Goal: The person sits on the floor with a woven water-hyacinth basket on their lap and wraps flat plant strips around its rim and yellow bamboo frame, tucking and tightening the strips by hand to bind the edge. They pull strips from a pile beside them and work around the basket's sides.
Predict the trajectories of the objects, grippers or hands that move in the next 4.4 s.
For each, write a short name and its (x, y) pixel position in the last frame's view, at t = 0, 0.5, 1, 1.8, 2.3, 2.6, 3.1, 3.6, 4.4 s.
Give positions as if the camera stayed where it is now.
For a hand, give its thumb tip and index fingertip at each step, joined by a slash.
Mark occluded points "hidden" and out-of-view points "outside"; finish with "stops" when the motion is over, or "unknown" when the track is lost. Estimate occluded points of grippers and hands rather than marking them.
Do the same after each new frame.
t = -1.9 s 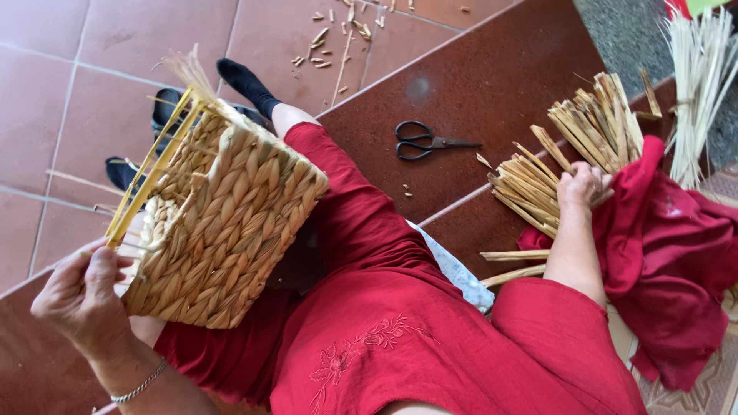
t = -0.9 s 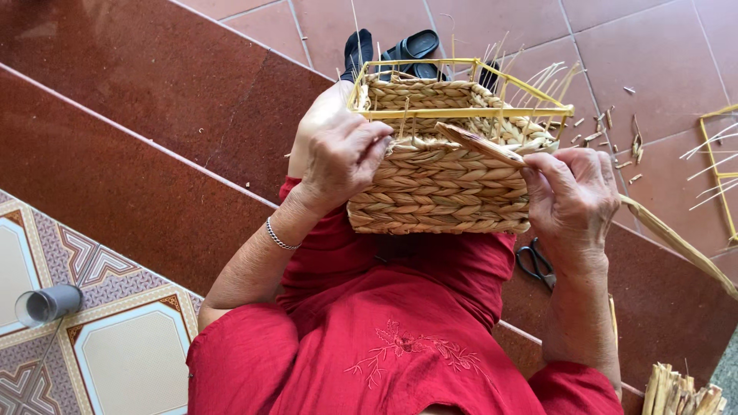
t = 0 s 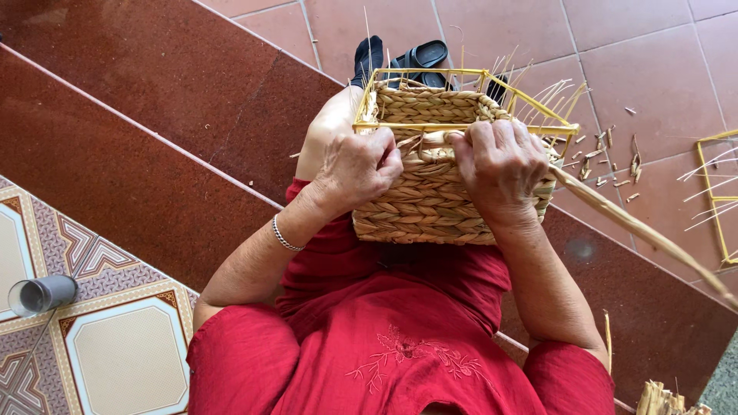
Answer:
dried water-hyacinth strip: (565, 179) (537, 163) (504, 156) (409, 180) (351, 173) (350, 182) (331, 130) (277, 153) (319, 158)
left hand: (395, 149)/(387, 152) (325, 172)/(325, 179) (264, 186)/(266, 197) (402, 215)/(414, 189) (359, 175)/(365, 156) (379, 177)/(374, 140) (386, 151)/(373, 156) (369, 169)/(371, 145) (329, 164)/(312, 147)
right hand: (446, 137)/(473, 144) (440, 145)/(472, 148) (442, 150)/(464, 149) (389, 254)/(394, 243) (411, 167)/(401, 140) (409, 156)/(401, 145) (405, 152)/(401, 139) (390, 158)/(380, 146) (382, 138)/(398, 116)

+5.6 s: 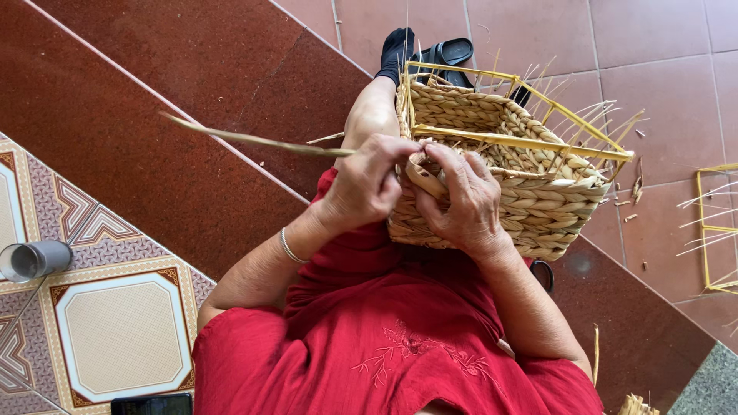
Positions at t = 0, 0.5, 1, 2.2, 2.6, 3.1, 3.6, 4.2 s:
woven basket with yellow frame: (498, 164) (501, 162) (499, 160) (483, 168) (479, 169) (484, 169) (487, 168) (484, 151)
dried water-hyacinth strip: (329, 151) (390, 168) (405, 165) (362, 170) (377, 169) (365, 196) (340, 131) (561, 104)
left hand: (394, 168)/(413, 143) (411, 143)/(426, 124) (404, 139)/(408, 134) (318, 141)/(316, 146) (383, 153)/(378, 145) (377, 207)/(377, 153) (371, 128)/(375, 128) (302, 206)/(293, 201)
right hand: (416, 184)/(430, 149) (439, 156)/(437, 138) (457, 159)/(451, 143) (419, 159)/(421, 149) (420, 157)/(417, 147) (412, 156)/(414, 148) (398, 155)/(417, 152) (586, 127)/(625, 130)

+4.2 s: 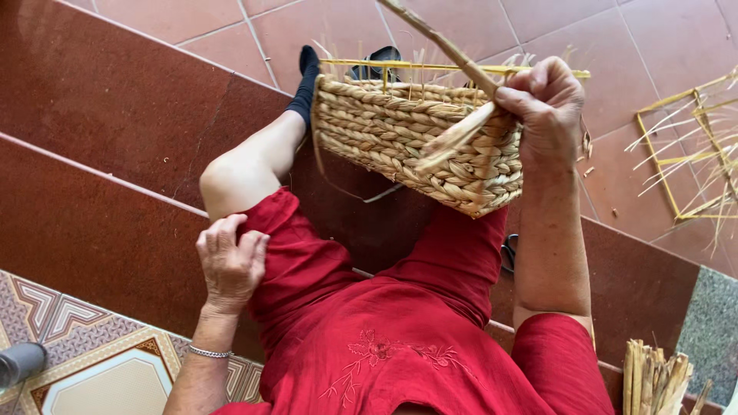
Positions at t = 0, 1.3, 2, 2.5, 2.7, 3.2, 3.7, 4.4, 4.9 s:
woven basket with yellow frame: (421, 136) (387, 158) (383, 156) (390, 154) (391, 153) (394, 168) (393, 171) (405, 158) (405, 158)
dried water-hyacinth strip: (475, 75) (432, 128) (493, 140) (442, 164) (431, 179) (439, 167) (425, 170) (456, 161) (456, 161)
dried water-hyacinth strip: (538, 299) (538, 299) (538, 299) (538, 299) (538, 299) (538, 299) (670, 381) (601, 247) (592, 207)
left hand: (266, 235)/(256, 232) (301, 141)/(255, 105) (484, 172)/(487, 161) (429, 153)/(434, 147) (423, 182)/(431, 173) (400, 161)/(395, 158) (395, 163)/(385, 166) (493, 222)/(500, 200) (363, 138)/(370, 135)
right hand: (503, 90)/(536, 83) (500, 153)/(500, 144) (498, 164)/(504, 155) (488, 165)/(489, 159) (486, 160)/(488, 156) (521, 193)/(529, 187) (625, 343)/(635, 340) (518, 256)/(521, 249) (549, 231)/(561, 227)

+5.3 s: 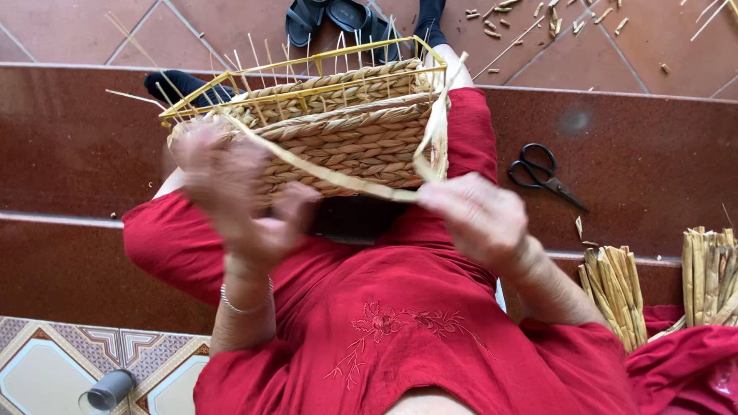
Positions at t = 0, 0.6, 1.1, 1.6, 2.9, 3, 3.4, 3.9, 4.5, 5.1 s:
dried water-hyacinth strip: (369, 108) (375, 102) (412, 89) (426, 98) (387, 97) (389, 95) (397, 93) (398, 98) (395, 101) (418, 109)
dried water-hyacinth strip: (375, 189) (208, 180) (326, 127) (342, 134) (322, 131) (318, 133) (381, 128) (383, 123) (382, 129) (337, 136)
left hand: (307, 187)/(259, 145) (296, 171)/(306, 159) (401, 94)/(401, 78) (424, 103)/(417, 94) (394, 98)/(385, 69) (394, 92)/(390, 78) (368, 99)/(377, 68) (383, 105)/(389, 104) (377, 109)/(372, 106) (424, 128)/(415, 83)
right hand: (440, 196)/(427, 190) (444, 91)/(449, 72) (428, 90)/(436, 78) (436, 104)/(442, 101) (428, 110)/(416, 77) (432, 98)/(414, 68) (425, 94)/(419, 74) (422, 90)/(413, 76) (418, 93)/(414, 85) (422, 95)/(419, 87)

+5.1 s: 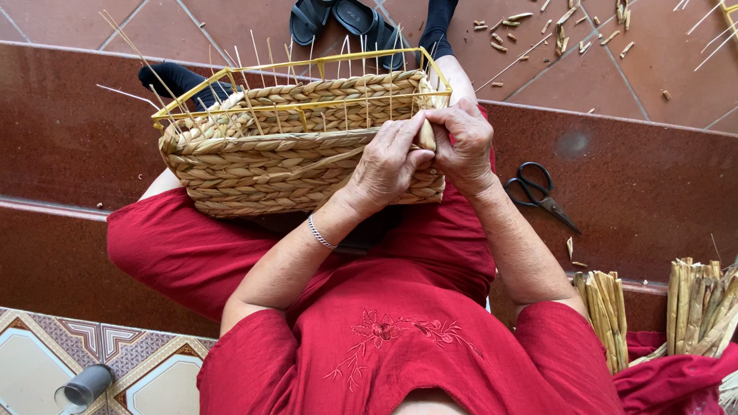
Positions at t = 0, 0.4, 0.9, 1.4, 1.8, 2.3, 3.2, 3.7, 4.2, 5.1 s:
dried water-hyacinth strip: (424, 135) (425, 132) (417, 121) (419, 105) (421, 107) (392, 121) (382, 123) (384, 125) (380, 130) (298, 136)
dried water-hyacinth strip: (340, 158) (340, 158) (368, 148) (398, 138) (326, 170) (371, 178) (369, 178) (368, 179) (285, 185) (314, 86)
left hand: (429, 155)/(423, 110) (421, 144)/(423, 114) (399, 123)/(408, 108) (396, 114)/(391, 111) (412, 124)/(406, 124) (389, 139)/(379, 105) (363, 125)/(355, 117) (369, 128)/(369, 120) (354, 148)/(355, 144) (369, 146)/(374, 134)
right hand: (429, 120)/(427, 113) (431, 119)/(428, 114) (422, 126)/(420, 109) (429, 118)/(426, 105) (434, 114)/(437, 104) (418, 130)/(411, 122) (412, 112)/(429, 98) (406, 117)/(400, 100) (409, 128)/(398, 115) (404, 122)/(404, 116)

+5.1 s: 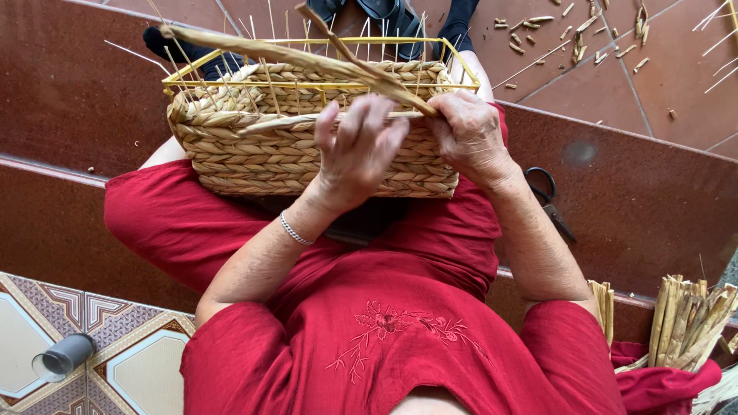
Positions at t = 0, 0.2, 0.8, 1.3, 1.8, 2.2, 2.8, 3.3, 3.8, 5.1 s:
woven basket with yellow frame: (316, 124) (317, 125) (318, 125) (321, 128) (322, 127) (317, 123) (324, 123) (323, 125) (328, 124) (319, 149)
dried water-hyacinth strip: (317, 118) (413, 107) (336, 122) (290, 125) hidden hidden hidden hidden hidden hidden
dried water-hyacinth strip: (340, 67) (337, 67) (347, 121) (302, 134) (314, 141) (368, 129) (402, 124) (392, 127) (378, 170) (335, 186)
left hand: (393, 136)/(400, 123) (399, 137)/(406, 122) (419, 156)/(420, 143) (378, 98)/(385, 75) (409, 131)/(408, 115) (358, 134)/(344, 137) (406, 110)/(397, 108) (402, 141)/(406, 132) (399, 116)/(396, 113) (351, 135)/(349, 132)
right hand: (428, 115)/(429, 108) (433, 112)/(434, 105) (427, 112)/(430, 91) (419, 116)/(424, 114) (425, 112)/(432, 115) (416, 107)/(433, 91) (419, 141)/(410, 125) (404, 114)/(407, 112) (404, 117)/(404, 111) (473, 178)/(475, 172)

